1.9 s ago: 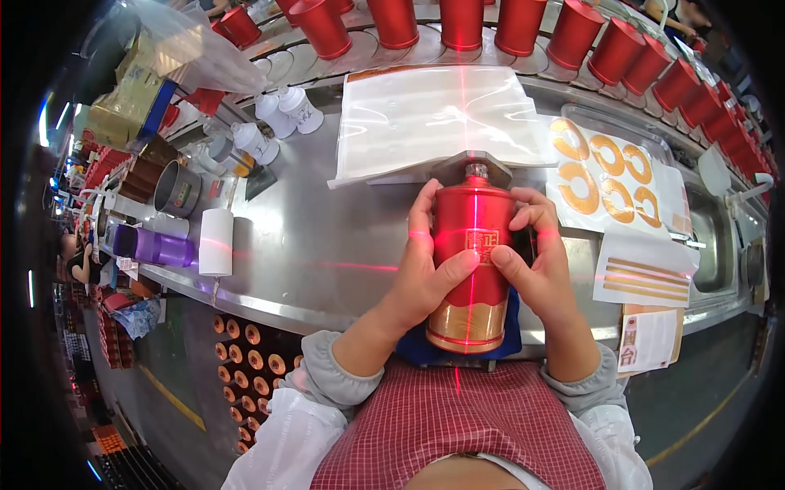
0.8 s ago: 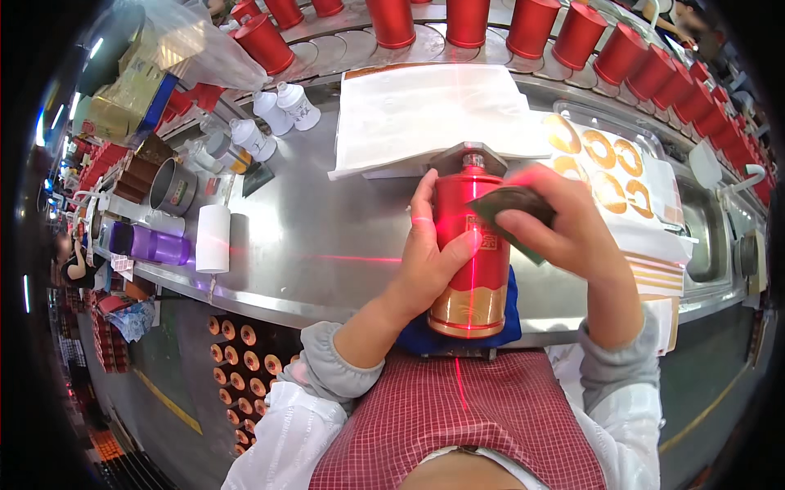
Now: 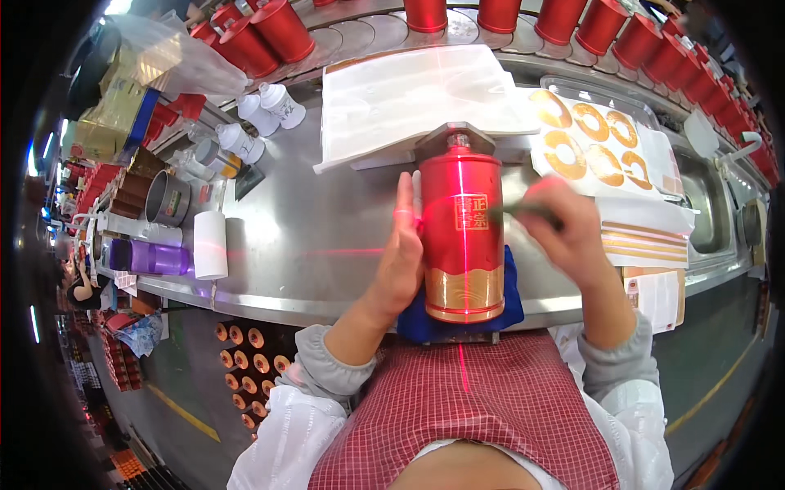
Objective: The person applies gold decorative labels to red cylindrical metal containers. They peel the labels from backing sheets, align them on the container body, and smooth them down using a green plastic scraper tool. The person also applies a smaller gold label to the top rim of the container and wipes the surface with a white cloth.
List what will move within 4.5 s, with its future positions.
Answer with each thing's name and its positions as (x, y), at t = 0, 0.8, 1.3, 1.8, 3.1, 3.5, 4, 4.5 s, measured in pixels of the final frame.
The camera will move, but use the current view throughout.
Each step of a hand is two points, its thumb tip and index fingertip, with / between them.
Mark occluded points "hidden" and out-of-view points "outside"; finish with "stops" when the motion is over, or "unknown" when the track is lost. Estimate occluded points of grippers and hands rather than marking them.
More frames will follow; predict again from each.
red bottle with gold emblem and gold base band: (462, 235) (461, 238) (464, 234) (478, 253) (289, 334) (322, 365) hidden hidden
red cylindrical bottle: hidden hidden hidden hidden hidden hidden outside (447, 14)
green plastic scraper: (530, 213) (537, 223) (497, 244) hidden hidden hidden hidden hidden
left hand: (419, 246)/(418, 183) (453, 224)/(466, 176) (402, 156)/(434, 158) (463, 162)/(470, 164) (287, 330)/(285, 337) (292, 332)/(290, 335) (247, 376)/(245, 373) (312, 228)/(240, 161)
right hand: (519, 230)/(523, 219) (523, 236)/(529, 221) (510, 239)/(505, 226) (497, 308)/(527, 255) (353, 314)/(313, 302) (307, 221)/(292, 215) outside outside

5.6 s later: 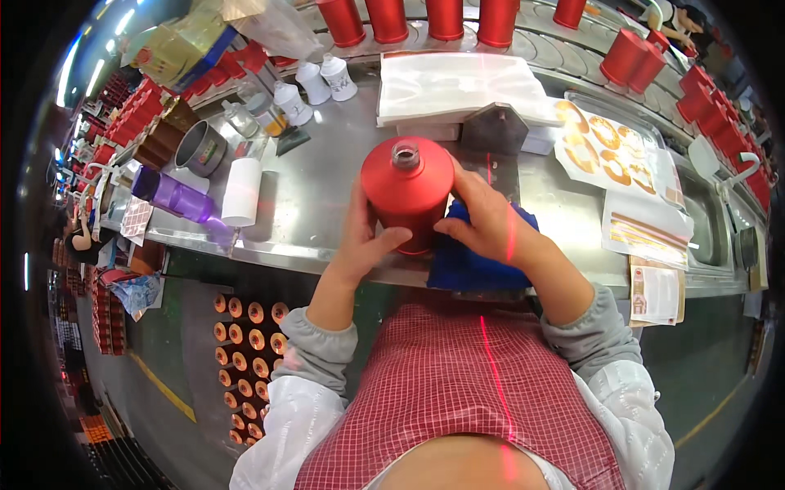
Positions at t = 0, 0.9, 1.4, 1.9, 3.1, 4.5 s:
red cylindrical bottle: (406, 190) (406, 206) (401, 210) (410, 197) (422, 183) (418, 178)
gold ring-shaped label: (605, 132) (605, 132) (603, 133) (617, 118) (408, 188) (405, 179)
left hand: (410, 234)/(379, 165) (337, 245)/(352, 183) (369, 236)/(348, 191) (404, 219)/(395, 160) (423, 206)/(381, 150) (411, 190)/(386, 133)
right hand: (439, 228)/(441, 148) (613, 142)/(613, 131) (605, 135)/(612, 129) (624, 114)/(628, 115) (447, 184)/(437, 147) (443, 171)/(437, 137)

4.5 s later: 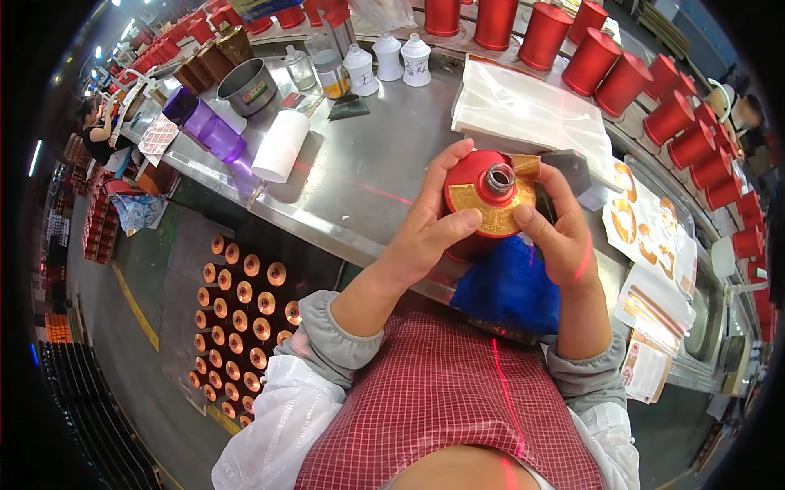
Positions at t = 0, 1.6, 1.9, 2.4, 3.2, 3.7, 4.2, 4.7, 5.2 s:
red cylindrical bottle: (487, 202) (489, 201) (490, 201) (486, 199) (489, 195) (496, 189) (496, 189) (496, 184) (497, 190)
gold ring-shaped label: (493, 211) (495, 210) (495, 210) (499, 209) (495, 200) (502, 194) stops
left hand: (480, 214)/(467, 143) (480, 210)/(468, 145) (478, 210)/(471, 147) (488, 246)/(454, 189) (502, 249)/(515, 234) (512, 243)/(516, 223) (508, 242)/(521, 233) (509, 239)/(507, 216) (502, 209)/(452, 148)
right hand: (517, 206)/(515, 166) (511, 213)/(516, 166) (512, 208)/(516, 168) (508, 209)/(516, 168) (526, 191)/(516, 166) (528, 198)/(518, 163) (531, 201)/(523, 171) (526, 179)/(517, 160) (523, 177)/(515, 159)

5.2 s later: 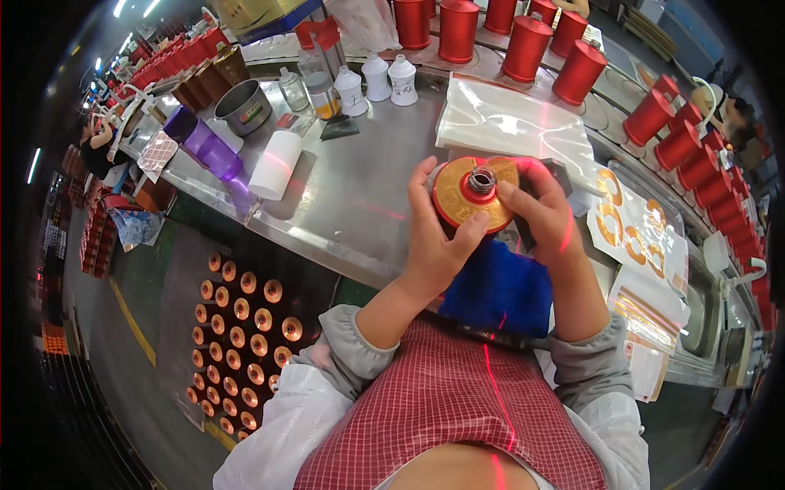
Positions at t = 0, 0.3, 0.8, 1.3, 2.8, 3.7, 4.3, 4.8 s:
red cylindrical bottle: (476, 198) (474, 198) (461, 211) (459, 211) (466, 206) stops
green plastic scraper: hidden hidden hidden hidden hidden (535, 191) (521, 154) (489, 158)
gold ring-shaped label: (477, 200) (474, 196) (461, 205) (460, 206) (466, 205) stops
left hand: (481, 215)/(433, 161) (473, 212)/(435, 153) (402, 156)/(411, 135) (448, 206)/(434, 163) (469, 269)/(461, 234) (476, 249)/(421, 156) (477, 258)/(433, 161) (466, 252)/(454, 171)
right hand: (500, 184)/(493, 168) (490, 145)/(470, 147) (477, 260)/(511, 192) (477, 262)/(501, 194) (502, 264)/(484, 218) (524, 196)/(528, 185) (510, 154)/(516, 140) (491, 149)/(492, 129)

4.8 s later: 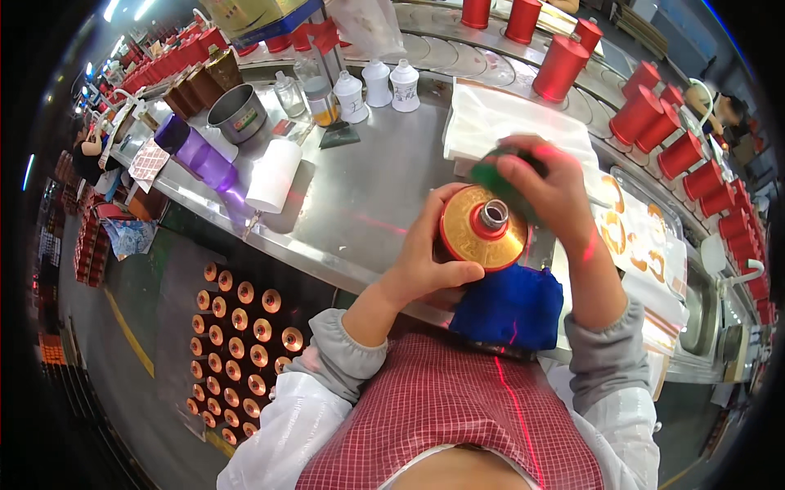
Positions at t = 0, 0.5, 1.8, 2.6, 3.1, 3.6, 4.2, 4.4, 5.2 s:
green plastic scraper: (503, 175) (513, 170) (510, 154) (506, 153) (488, 170) (507, 166) (486, 161) (469, 168) (518, 193)
left hand: (483, 274)/(467, 188) (490, 267)/(454, 180) (495, 264)/(460, 195) (488, 259)/(474, 189) (489, 256)/(464, 193) (486, 256)/(472, 192) (487, 259)/(473, 196) (488, 261)/(478, 196) (490, 273)/(472, 192)
right hand: (506, 167)/(506, 145) (512, 153)/(511, 137) (502, 171)/(502, 145) (498, 158)/(500, 134) (491, 162)/(489, 137) (496, 163)/(495, 140) (480, 172)/(466, 145) (463, 174)/(447, 149) (521, 178)/(516, 165)

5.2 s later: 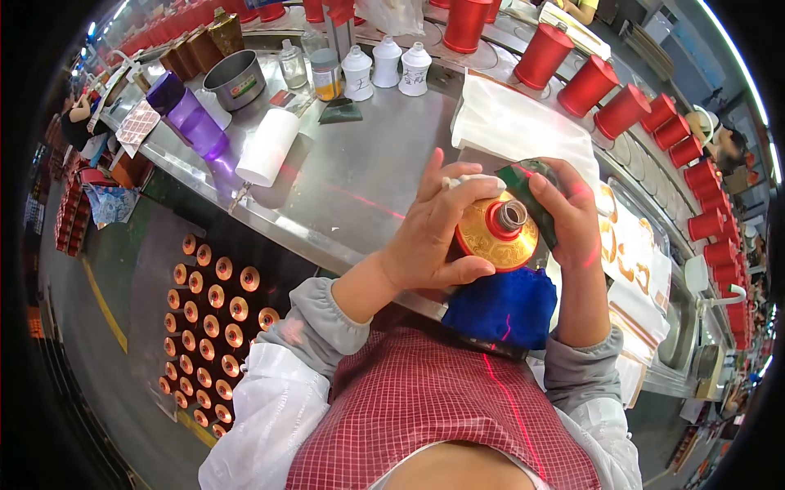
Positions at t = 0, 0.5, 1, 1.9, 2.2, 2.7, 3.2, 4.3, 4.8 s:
red cylindrical bottle: (497, 233) (494, 230) (488, 227) (507, 229) (535, 270) (556, 266) stops
green plastic scraper: (527, 190) (528, 187) (566, 193) hidden hidden hidden hidden hidden hidden
gold ring-shaped label: (498, 232) (496, 227) (489, 224) (528, 173) hidden hidden hidden hidden hidden
left hand: (496, 267)/(488, 182) (477, 256)/(469, 217) (489, 275)/(469, 167) (518, 254)/(495, 161) (568, 245)/(552, 232) (555, 235)/(541, 209) (537, 220)/(524, 209) (591, 391)/(584, 388) (601, 376)/(611, 369)
right hand: (534, 175)/(528, 162) (533, 176)/(528, 165) (561, 192)/(569, 186) (541, 268)/(552, 226) (562, 293)/(573, 252) (617, 306)/(616, 288) (664, 335)/(663, 329) (589, 392)/(599, 386) (621, 376)/(622, 371)

